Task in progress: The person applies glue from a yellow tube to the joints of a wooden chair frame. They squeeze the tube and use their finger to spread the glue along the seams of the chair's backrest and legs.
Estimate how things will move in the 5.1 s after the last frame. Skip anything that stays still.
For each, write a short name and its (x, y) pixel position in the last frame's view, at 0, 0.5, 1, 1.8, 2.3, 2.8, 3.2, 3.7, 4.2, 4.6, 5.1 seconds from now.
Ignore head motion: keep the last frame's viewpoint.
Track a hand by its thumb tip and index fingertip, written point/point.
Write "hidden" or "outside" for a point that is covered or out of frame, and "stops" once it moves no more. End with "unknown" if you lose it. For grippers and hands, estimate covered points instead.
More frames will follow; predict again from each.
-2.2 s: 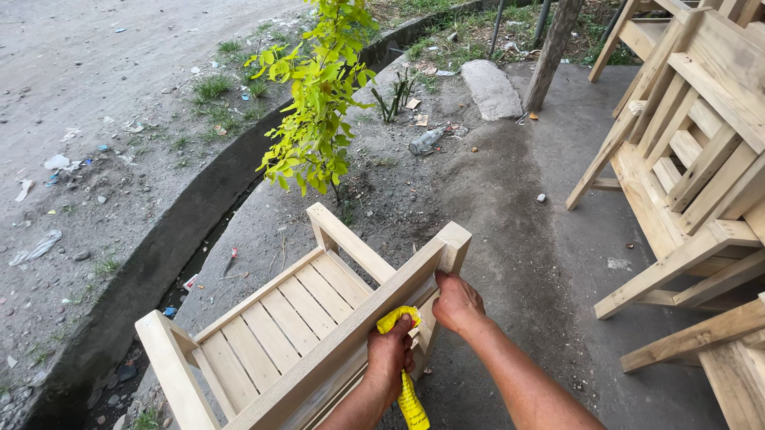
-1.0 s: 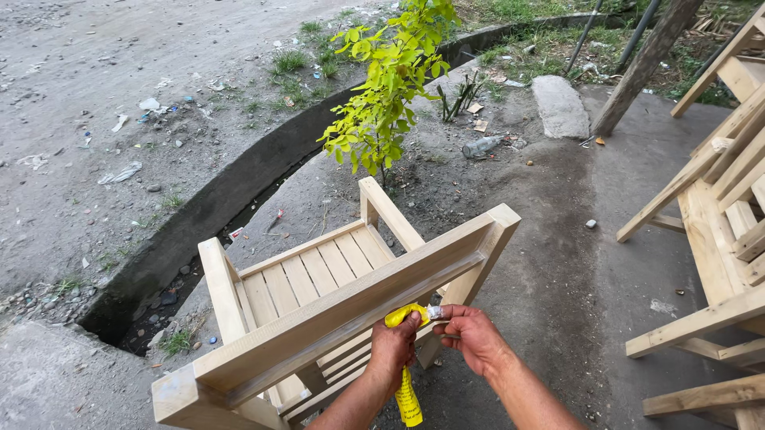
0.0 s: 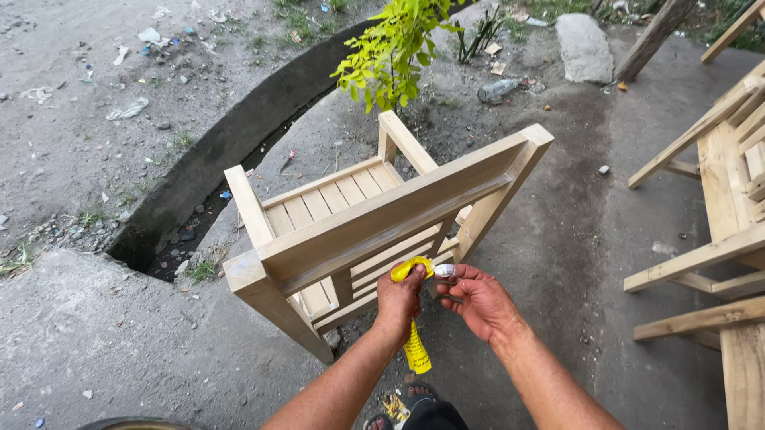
yellow glue tube: (411, 326) (428, 290) (434, 286) (426, 278) (435, 267) (433, 267) stops
left hand: (422, 262)/(424, 269) (436, 237)/(436, 246) (440, 239)/(443, 243) (431, 243)/(435, 244) (440, 229)/(442, 231) (437, 230)/(440, 233) stops
right hand: (452, 288)/(444, 271) (477, 258)/(476, 244) (458, 259)/(460, 249) (444, 246)/(449, 236) (451, 222)/(457, 200) (450, 229)/(463, 198) (453, 228)/(452, 198) stops

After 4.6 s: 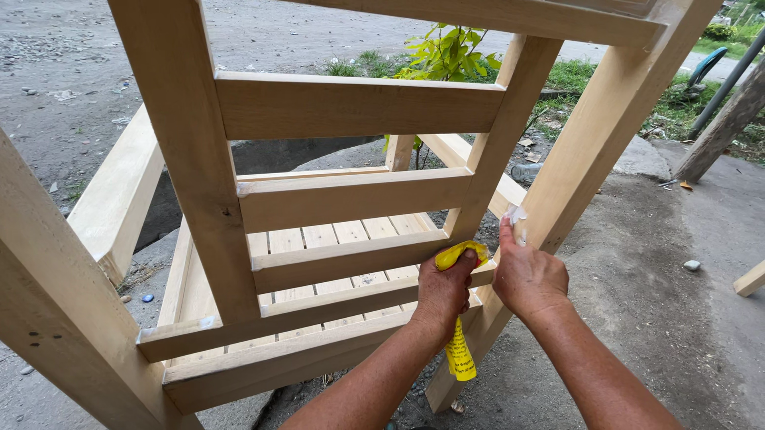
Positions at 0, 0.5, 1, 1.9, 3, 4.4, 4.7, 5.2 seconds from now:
yellow glue tube: (457, 325) (454, 325) (453, 325) (452, 327) (440, 337) (436, 341) (438, 346) (436, 348)
left hand: (475, 249)/(479, 258) (471, 250)/(476, 260) (470, 251)/(475, 262) (471, 250)/(473, 262) (460, 259)/(464, 270) (455, 268)/(457, 274) (458, 271)/(461, 279) (457, 271)/(461, 280)
right hand: (506, 265)/(509, 214) (507, 264)/(503, 215) (508, 260)/(514, 210) (512, 264)/(501, 227) (519, 297)/(504, 274) (476, 312)/(500, 260) (465, 318)/(492, 268) (462, 310)/(492, 268)

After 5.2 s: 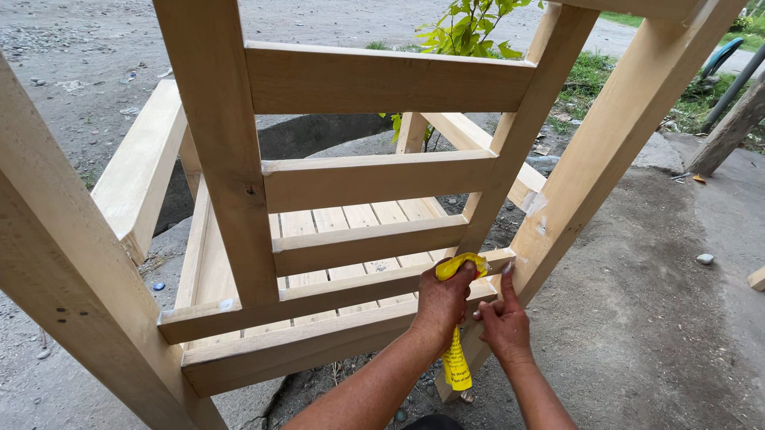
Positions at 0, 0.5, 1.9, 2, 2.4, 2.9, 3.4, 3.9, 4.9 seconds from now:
yellow glue tube: (454, 334) (458, 336) (456, 336) (455, 336) (456, 340) (439, 337) (406, 302) (361, 166) (275, 256)
left hand: (475, 258)/(479, 268) (479, 261)/(481, 270) (475, 261)/(480, 270) (473, 261)/(477, 270) (476, 265)/(479, 275) (464, 264)/(463, 276) (427, 242)/(431, 251) (383, 152)/(388, 156) (263, 162)/(281, 169)
right hand: (478, 298)/(508, 257) (519, 271)/(537, 228) (521, 274)/(539, 229) (526, 275)/(539, 232) (529, 277)/(532, 237) (496, 288)/(485, 274) (463, 276)/(448, 250) (433, 204)/(422, 159) (303, 127)/(290, 75)

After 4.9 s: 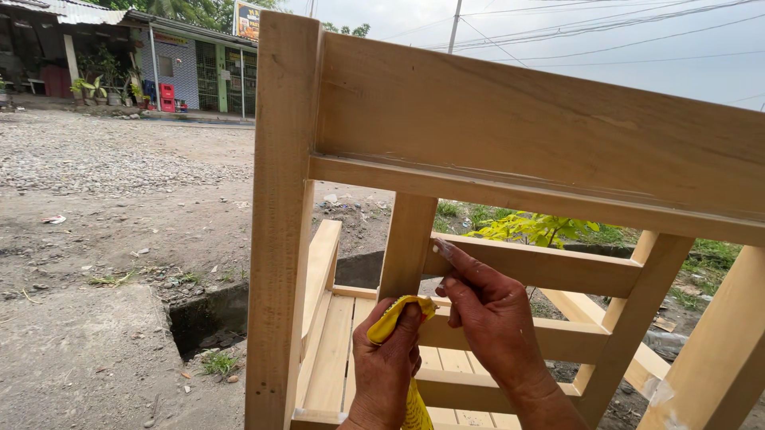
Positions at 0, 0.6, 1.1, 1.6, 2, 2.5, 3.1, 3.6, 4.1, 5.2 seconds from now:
yellow glue tube: (409, 380) (412, 387) (410, 392) (408, 397) (409, 397) (408, 399) (405, 401) (399, 409) (397, 413) (393, 418)
left hand: (415, 303)/(424, 310) (413, 310)/(426, 322) (411, 315)/(423, 327) (410, 319)/(422, 333) (410, 319)/(422, 333) (409, 324)/(423, 334) (404, 325)/(417, 336) (395, 335)/(408, 345) (391, 338)/(405, 347) (388, 345)/(402, 355)
right hand: (447, 283)/(443, 247) (462, 283)/(432, 238) (458, 286)/(431, 249) (461, 300)/(431, 266) (460, 302)/(433, 261) (458, 314)/(427, 276) (466, 320)/(433, 294) (453, 353)/(426, 322) (452, 349)/(420, 322) (452, 357)/(420, 329)

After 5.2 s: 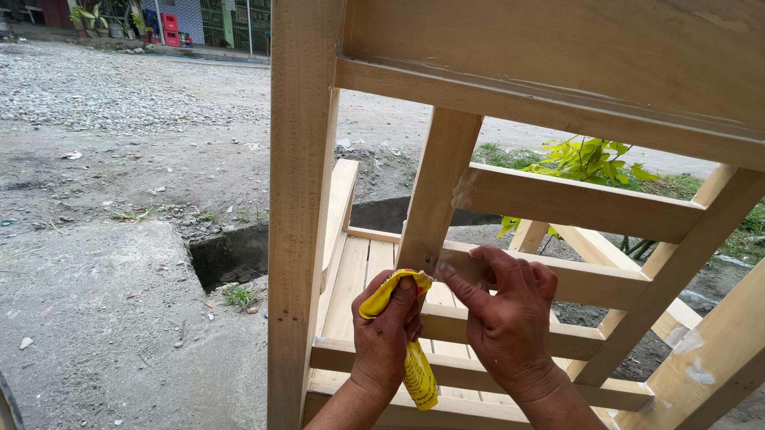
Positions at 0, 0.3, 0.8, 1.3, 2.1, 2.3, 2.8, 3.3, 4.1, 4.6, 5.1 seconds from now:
left hand: (409, 277)/(422, 288) (407, 276)/(420, 285) (408, 276)/(420, 287) (408, 275)/(419, 288) (409, 274)/(422, 284) (409, 275)/(423, 286) (418, 268)/(433, 275) (418, 266)/(433, 279) (417, 268)/(431, 280) (405, 279)/(418, 292) (405, 282)/(417, 296)
right hand: (474, 292)/(442, 263) (472, 294)/(437, 261) (445, 309)/(447, 263) (461, 298)/(440, 254) (449, 306)/(430, 276) (472, 276)/(461, 223) (506, 215)/(466, 164) (503, 230)/(459, 184) (503, 234)/(470, 207) (488, 273)/(461, 253) (463, 305)/(433, 273)

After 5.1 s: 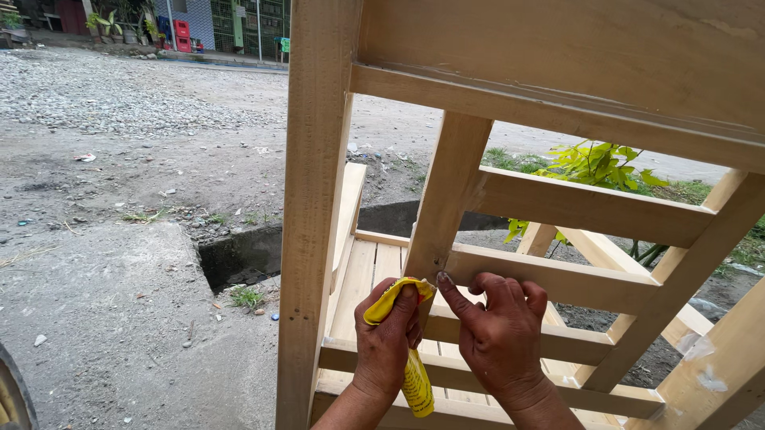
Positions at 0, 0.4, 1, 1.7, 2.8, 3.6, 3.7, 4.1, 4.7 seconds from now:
yellow glue tube: (411, 354) (411, 352) (412, 353) (411, 355) (407, 355) (408, 354) (408, 355) (406, 357) (399, 370)
left hand: (411, 284)/(423, 298) (410, 282)/(420, 298) (409, 283)/(420, 296) (419, 286)/(429, 292) (407, 284)/(417, 293) (408, 284)/(415, 293) (408, 284)/(416, 292) (406, 286)/(415, 296) (398, 300)/(407, 310)
right hand: (468, 308)/(439, 276) (470, 309)/(438, 280) (442, 317)/(445, 254) (455, 330)/(448, 288) (458, 302)/(451, 261) (460, 314)/(444, 261) (463, 306)/(442, 252) (463, 312)/(444, 285) (449, 349)/(433, 314)

